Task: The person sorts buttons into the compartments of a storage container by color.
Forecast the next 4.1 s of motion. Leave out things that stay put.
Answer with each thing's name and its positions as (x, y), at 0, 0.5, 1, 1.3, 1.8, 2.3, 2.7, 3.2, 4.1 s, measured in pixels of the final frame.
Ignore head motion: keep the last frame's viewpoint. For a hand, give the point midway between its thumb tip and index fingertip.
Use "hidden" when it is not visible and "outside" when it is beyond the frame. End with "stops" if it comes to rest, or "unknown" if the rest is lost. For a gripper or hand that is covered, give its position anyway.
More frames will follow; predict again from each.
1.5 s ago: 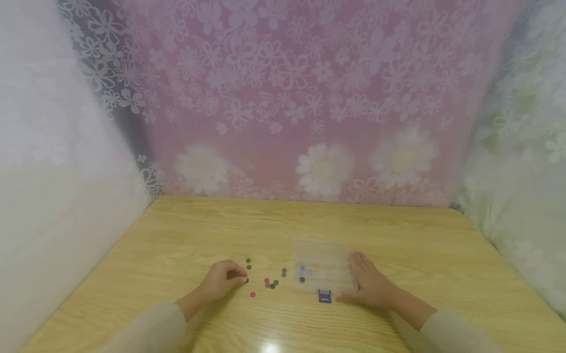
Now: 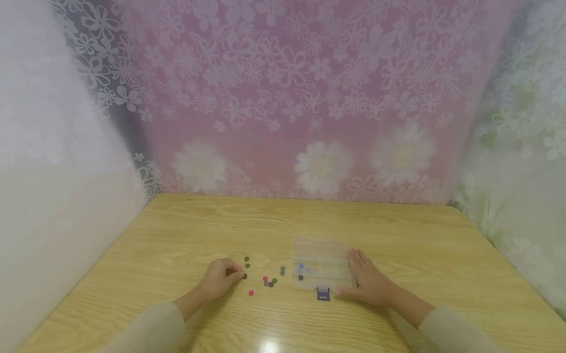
dark brown button: (244, 277) (248, 273) (255, 270) (260, 270) (274, 269) (286, 270) (296, 271) (305, 274) (306, 277)
left hand: (250, 275) (252, 272) (259, 270) (264, 270) (278, 269) (290, 270) (300, 270) (308, 273) (311, 275)

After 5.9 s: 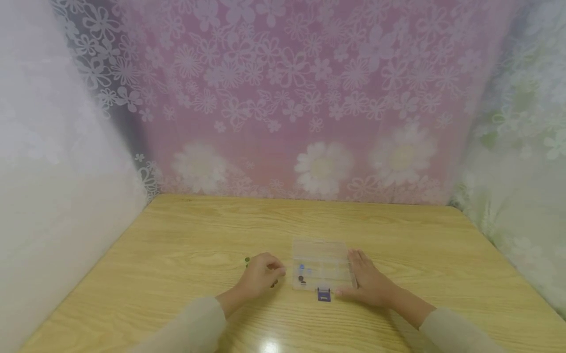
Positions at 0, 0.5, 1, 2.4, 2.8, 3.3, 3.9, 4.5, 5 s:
dark brown button: (271, 285) (271, 285) (271, 285) (273, 280) (276, 277) (283, 277) (298, 276) (305, 278) (306, 279)
left hand: (291, 271) (283, 274) (281, 281) (279, 278) (280, 276) (288, 276) (302, 273) (310, 277) (312, 279)

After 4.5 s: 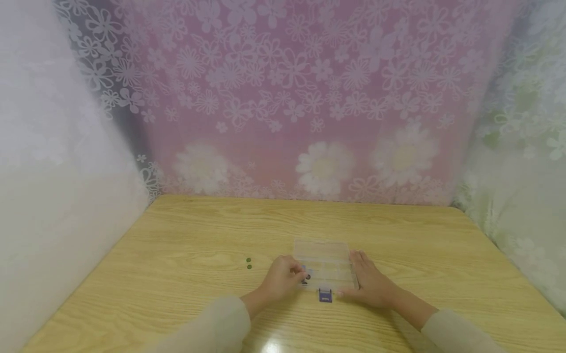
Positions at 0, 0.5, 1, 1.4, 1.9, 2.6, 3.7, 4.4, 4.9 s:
left hand: (313, 275) (314, 277) (315, 277) (312, 273) (297, 267) (286, 275) (285, 281) (284, 280) (284, 274)

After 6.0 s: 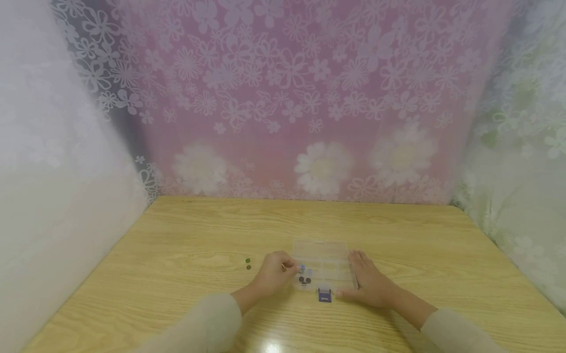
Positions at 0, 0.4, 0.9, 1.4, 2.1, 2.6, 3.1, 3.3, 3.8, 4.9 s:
green button: (301, 271) (313, 272) (329, 275) (338, 278) (338, 281) stops
left hand: (306, 269) (318, 271) (334, 273) (343, 276) (343, 280) (344, 281) (340, 277) (337, 273) (324, 271) (297, 269)

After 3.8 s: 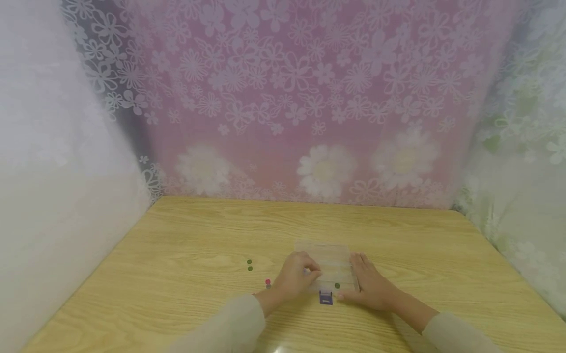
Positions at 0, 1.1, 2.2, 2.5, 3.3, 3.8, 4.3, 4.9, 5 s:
left hand: (326, 272) (299, 270) (267, 267) (261, 266) stops

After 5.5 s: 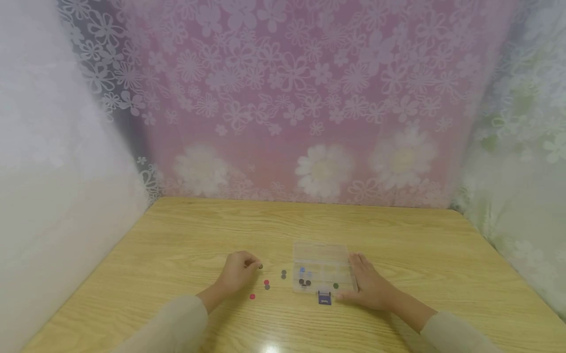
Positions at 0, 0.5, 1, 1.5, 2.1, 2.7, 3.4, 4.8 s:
green button: (260, 267) (269, 268) (282, 268) (297, 270) (314, 272) (330, 274) (342, 281) (341, 285)
left hand: (266, 265) (275, 266) (286, 265) (303, 268) (319, 270) (336, 272) (348, 279) (349, 281)

